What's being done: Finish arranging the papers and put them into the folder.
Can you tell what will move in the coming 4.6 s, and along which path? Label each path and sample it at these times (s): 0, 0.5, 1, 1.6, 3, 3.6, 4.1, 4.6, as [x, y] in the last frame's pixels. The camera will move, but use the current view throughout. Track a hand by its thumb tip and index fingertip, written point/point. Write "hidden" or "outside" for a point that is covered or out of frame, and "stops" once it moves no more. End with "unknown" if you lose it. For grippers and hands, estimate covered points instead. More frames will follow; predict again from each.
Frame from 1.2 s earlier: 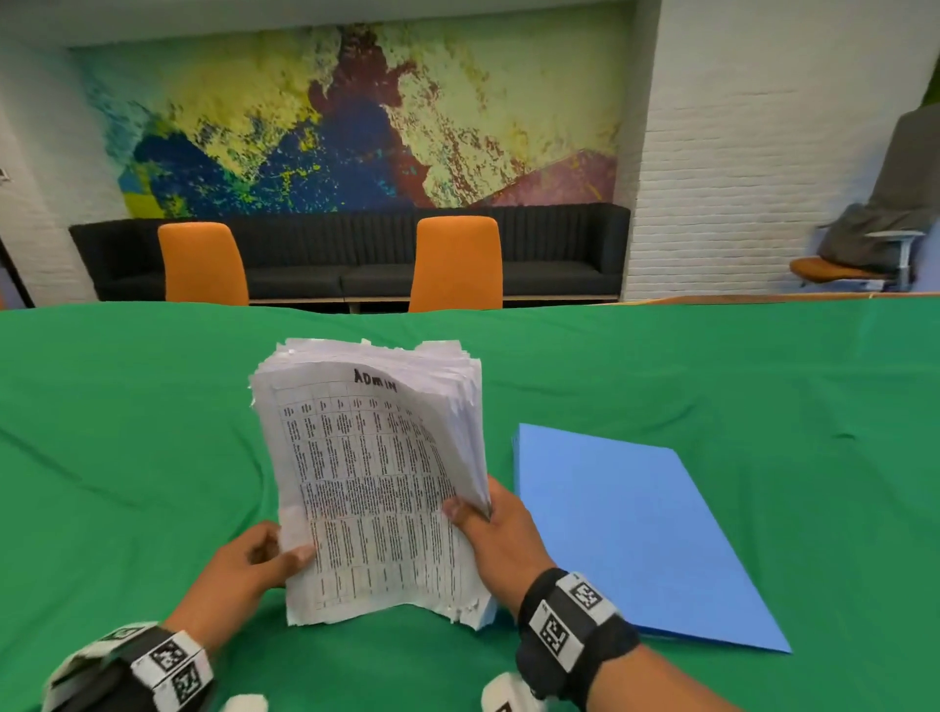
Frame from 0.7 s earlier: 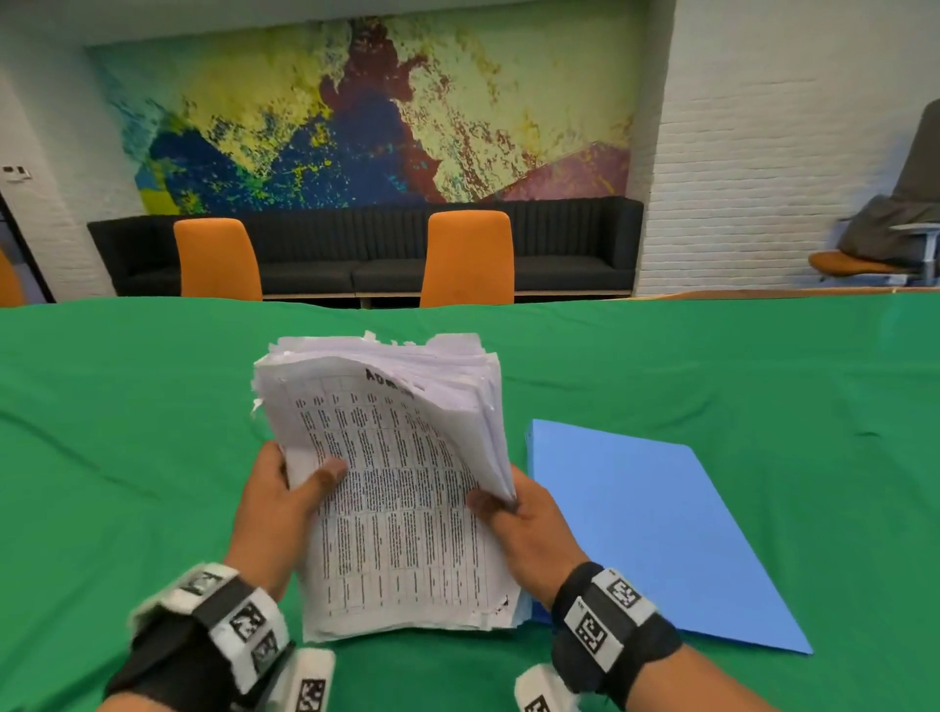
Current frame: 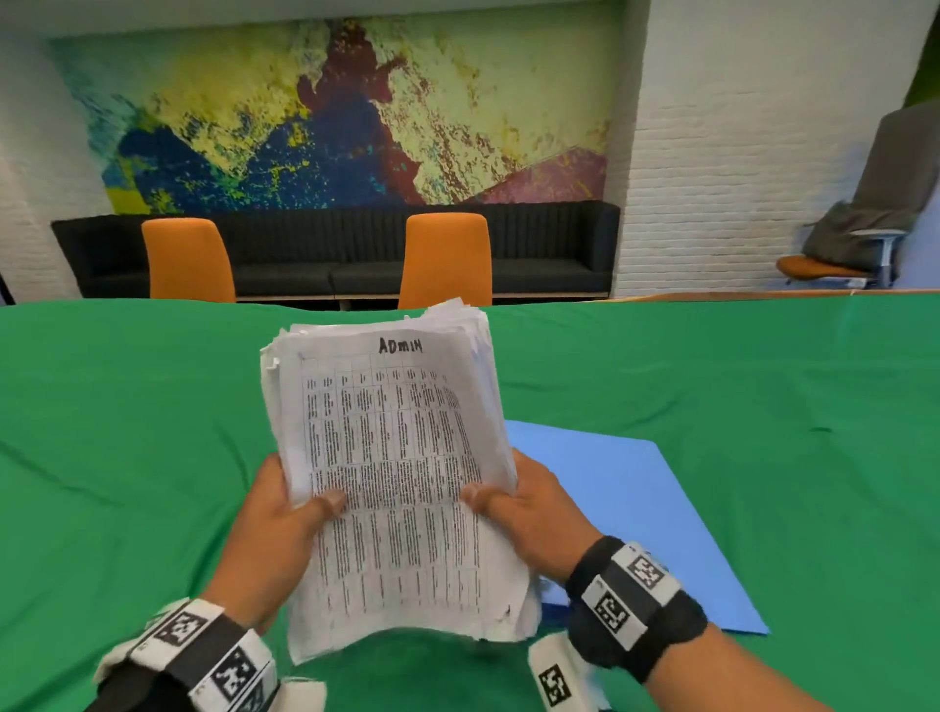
stack of printed papers: [397, 482] [835, 526] [878, 535] [635, 541] hidden hidden hidden hidden
blue folder: [624, 514] [599, 509] [595, 515] [519, 514] [583, 525] [579, 524] [658, 492] [892, 463]
left hand: [343, 493]/[330, 456] [628, 645]/[617, 533] [510, 542]/[533, 482] [468, 542]/[490, 503] [562, 635]/[560, 551] [501, 514]/[485, 526] [560, 495]/[563, 494] [814, 450]/[779, 457]
right hand: [461, 483]/[463, 479] [888, 588]/[893, 589] outside/[928, 581] [699, 554]/[687, 544] [649, 562]/[654, 515] [634, 519]/[661, 507] [772, 520]/[737, 518] outside

